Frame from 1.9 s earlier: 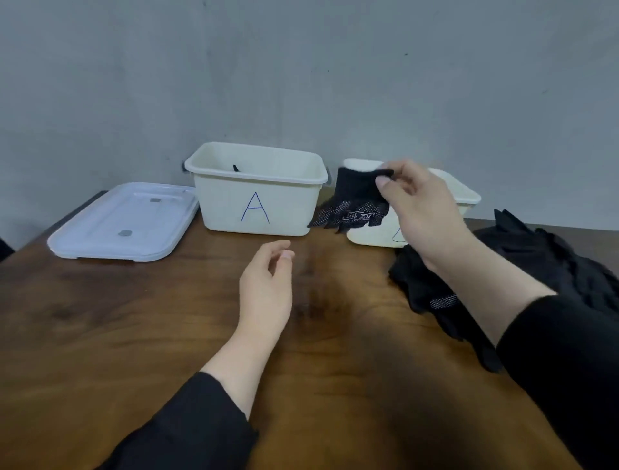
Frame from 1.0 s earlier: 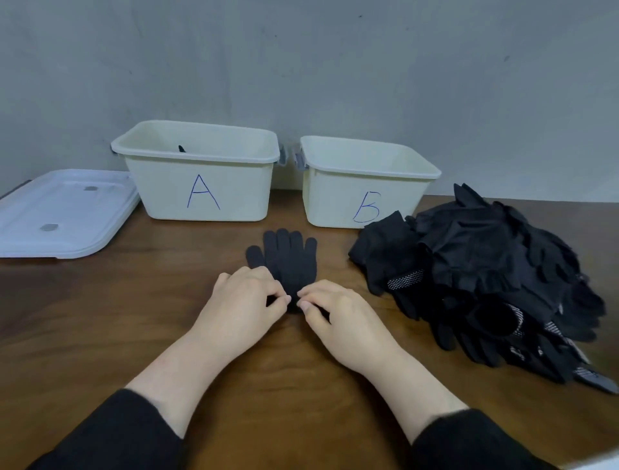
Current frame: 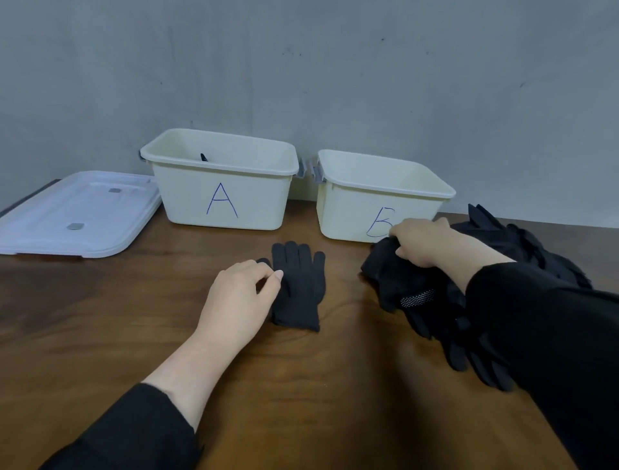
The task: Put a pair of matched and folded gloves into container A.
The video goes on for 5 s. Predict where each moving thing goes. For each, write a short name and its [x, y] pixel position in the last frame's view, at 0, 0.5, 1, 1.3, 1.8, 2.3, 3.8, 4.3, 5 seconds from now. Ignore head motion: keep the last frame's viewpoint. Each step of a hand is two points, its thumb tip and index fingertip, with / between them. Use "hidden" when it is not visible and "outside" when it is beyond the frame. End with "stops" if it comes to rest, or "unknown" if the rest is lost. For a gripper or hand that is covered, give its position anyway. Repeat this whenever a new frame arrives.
black dotted-grip glove: [392, 260] [388, 206] [343, 251] [309, 200] [287, 276] [294, 278] stops
left hand: [278, 270]/[275, 291] [277, 267]/[277, 287] [232, 252]/[237, 277] [224, 249]/[228, 274] [259, 273]/[263, 274] [283, 309]/[283, 301] [285, 290]/[291, 275] [290, 300]/[294, 275] [285, 275]/[284, 257]
right hand: [403, 244]/[400, 242] [409, 178]/[409, 180] [355, 186]/[352, 200] [329, 166]/[327, 174] [298, 306]/[291, 306] [312, 333]/[304, 310] [315, 295]/[302, 288] [308, 297]/[300, 282] [311, 277]/[310, 263]

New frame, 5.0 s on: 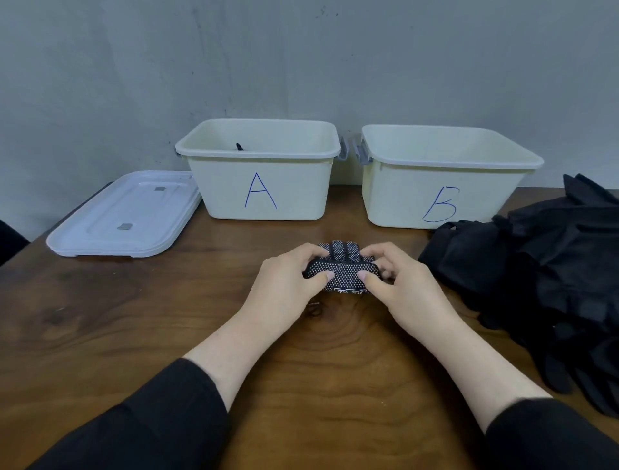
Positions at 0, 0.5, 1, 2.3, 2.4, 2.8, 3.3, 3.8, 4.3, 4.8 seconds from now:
black dotted-grip glove: [343, 273] [342, 271] [344, 270] [346, 286] [346, 286] [334, 270] [305, 143] [264, 119] hidden hidden
black dotted-grip glove: [343, 271] [343, 269] [345, 268] [352, 287] [353, 288] [349, 274] [325, 157] [284, 133] [274, 165] [274, 165]
left hand: [330, 271]/[328, 251] [320, 281]/[342, 264] [327, 283]/[332, 254] [333, 279]/[338, 257] [332, 282]/[337, 256] [278, 243]/[282, 221] [212, 201]/[198, 168] [212, 186]/[195, 150] [211, 184]/[200, 152] [243, 194]/[248, 172]
right hand: [359, 273]/[358, 257] [358, 286]/[353, 275] [361, 278]/[351, 263] [345, 279]/[340, 269] [343, 282]/[335, 269] [342, 270]/[333, 264] [320, 147]/[318, 148] [278, 123]/[282, 127] [264, 134]/[286, 144] [317, 145]/[308, 167]

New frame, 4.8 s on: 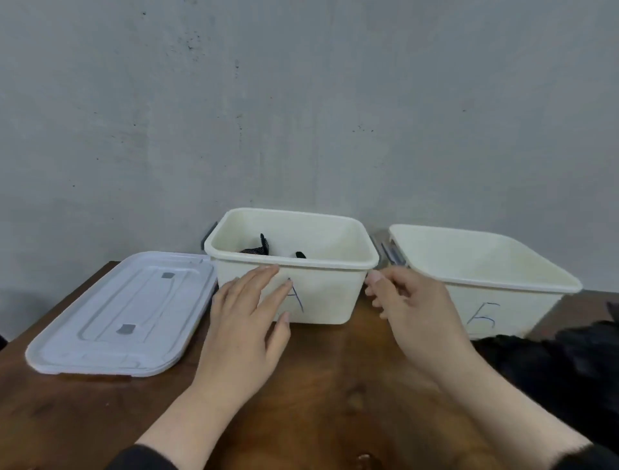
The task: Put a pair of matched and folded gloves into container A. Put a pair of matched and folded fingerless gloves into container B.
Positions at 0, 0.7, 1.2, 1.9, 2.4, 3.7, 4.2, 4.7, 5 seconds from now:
black fingerless glove: hidden outside outside outside [430, 360] [387, 392] [377, 404] stops
left hand: [284, 313]/[288, 285] [474, 445]/[471, 394] outside/[518, 427] [450, 443]/[455, 400] [335, 402]/[342, 370] outside/[456, 446] outside outside outside
right hand: [375, 272]/[364, 293] [514, 452]/[483, 431] outside outside [471, 378]/[461, 358] [536, 457]/[514, 464] outside outside outside

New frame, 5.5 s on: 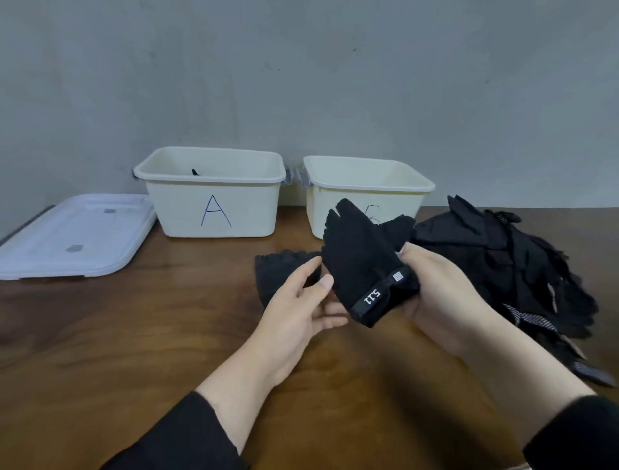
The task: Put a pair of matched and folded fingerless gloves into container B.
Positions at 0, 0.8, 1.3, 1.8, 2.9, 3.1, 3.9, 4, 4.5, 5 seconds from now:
black fingerless glove: [280, 271] [290, 304] [298, 300] [297, 288] [325, 235] [371, 154] hidden hidden hidden hidden
black fingerless glove: [366, 262] [289, 266] [291, 265] [293, 273] [321, 224] [365, 143] [334, 186] [334, 186] hidden hidden
left hand: [332, 278]/[325, 256] [277, 269]/[266, 251] [297, 296]/[294, 272] [305, 289]/[307, 299] [269, 246]/[269, 248] [277, 242]/[276, 248] [279, 239]/[276, 245] [280, 238]/[277, 244] [295, 248]/[299, 246] [343, 272]/[347, 261]
right hand: [387, 259]/[379, 272] [313, 270]/[320, 279] [309, 268]/[330, 300] [314, 282]/[312, 268] [352, 211]/[346, 200] [394, 128]/[390, 119] [361, 147]/[379, 160] [362, 135]/[366, 146] [332, 258]/[322, 260] [376, 272]/[363, 272]

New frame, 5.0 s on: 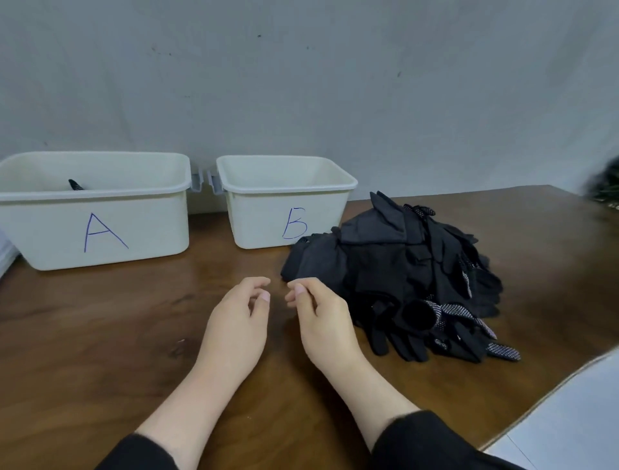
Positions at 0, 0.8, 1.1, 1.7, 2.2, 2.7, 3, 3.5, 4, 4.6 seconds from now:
black fingerless glove: [379, 221] [373, 213] [376, 150] [270, 237] [200, 296] [206, 296] [212, 295] [213, 292] [206, 292] [206, 292]
left hand: [263, 291]/[269, 276] [265, 293]/[270, 278] [263, 287]/[268, 275] [190, 275]/[201, 271] [157, 302]/[168, 291] [211, 330]/[217, 304] [202, 325]/[218, 306] [211, 329]/[224, 302] [296, 334]/[301, 326] [303, 335]/[309, 322]
right hand: [300, 286]/[287, 286] [382, 206]/[384, 210] [405, 131]/[391, 144] [288, 207]/[273, 224] [216, 322]/[211, 307] [238, 318]/[230, 314] [241, 316]/[232, 318] [256, 312]/[247, 312] [375, 264]/[371, 263] [429, 281]/[437, 289]

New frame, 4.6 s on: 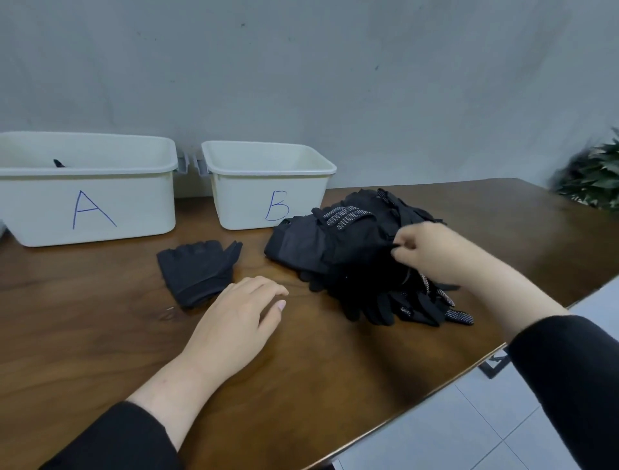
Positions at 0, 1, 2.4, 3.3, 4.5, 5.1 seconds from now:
black fingerless glove: [197, 271] [197, 271] [87, 275] [73, 285] stops
black dotted-grip glove: [382, 271] [240, 289] [179, 194] [182, 282] [184, 274] [184, 274]
black dotted-grip glove: [348, 223] [348, 223] [348, 223] [348, 223] [344, 220] [332, 190]
left hand: [283, 298]/[289, 289] [214, 262]/[232, 264] [78, 290]/[85, 274] [185, 314]/[194, 306] [206, 295]/[215, 284] [194, 290]/[203, 279]
right hand: [396, 253]/[402, 259] [250, 237]/[259, 237] [196, 175]/[189, 172] [200, 311]/[196, 317] [337, 251]/[339, 249] [357, 145]/[359, 145]

